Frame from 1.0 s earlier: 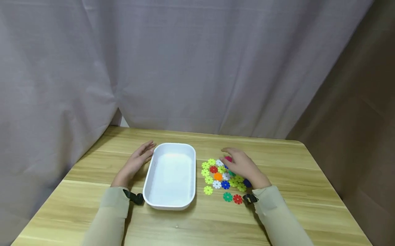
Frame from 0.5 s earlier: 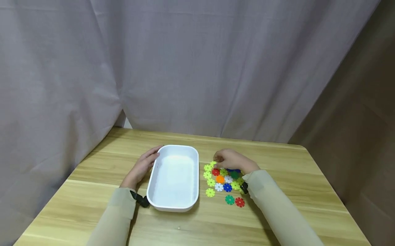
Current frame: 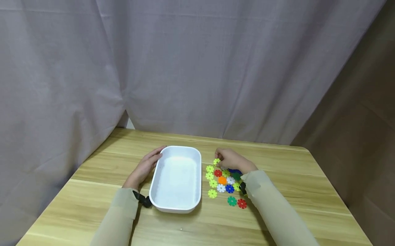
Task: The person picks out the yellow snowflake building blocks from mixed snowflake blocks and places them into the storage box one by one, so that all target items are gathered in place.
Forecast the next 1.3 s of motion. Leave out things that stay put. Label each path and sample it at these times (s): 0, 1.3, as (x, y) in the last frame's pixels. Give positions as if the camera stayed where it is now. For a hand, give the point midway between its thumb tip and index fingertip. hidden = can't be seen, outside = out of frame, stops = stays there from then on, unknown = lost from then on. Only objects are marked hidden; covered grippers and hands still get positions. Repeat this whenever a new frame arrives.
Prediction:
yellow snowflake block: (217, 161) (188, 146)
right hand: (222, 162) (194, 144)

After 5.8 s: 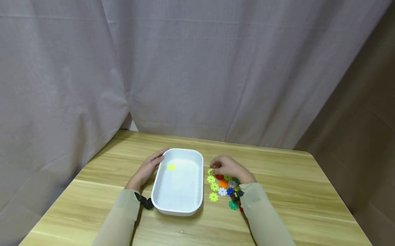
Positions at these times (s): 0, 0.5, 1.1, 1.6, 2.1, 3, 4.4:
yellow snowflake block: (211, 172) (211, 170) (210, 168) (209, 165) (210, 159) (201, 158) (184, 164)
right hand: (217, 169) (218, 171) (216, 167) (216, 164) (217, 157) (208, 157) (191, 161)

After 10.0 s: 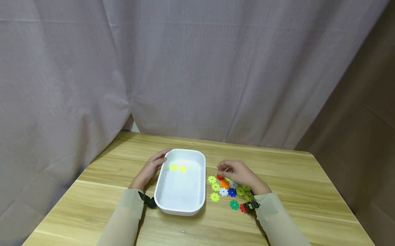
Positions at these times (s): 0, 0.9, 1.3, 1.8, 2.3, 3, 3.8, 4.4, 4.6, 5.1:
yellow snowflake block: (212, 180) (212, 180) (213, 179) (213, 179) (214, 179) (213, 178) (214, 174) (214, 170) (213, 167) (208, 163)
right hand: (224, 170) (217, 179) (217, 179) (218, 179) (217, 179) (217, 177) (219, 172) (220, 168) (220, 165) (214, 160)

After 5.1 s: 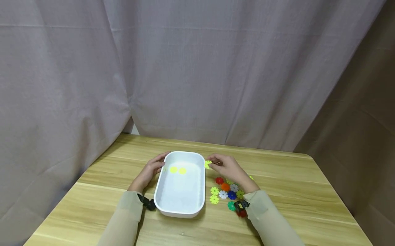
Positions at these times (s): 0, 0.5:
yellow snowflake block: (208, 165) (197, 164)
right hand: (214, 162) (203, 162)

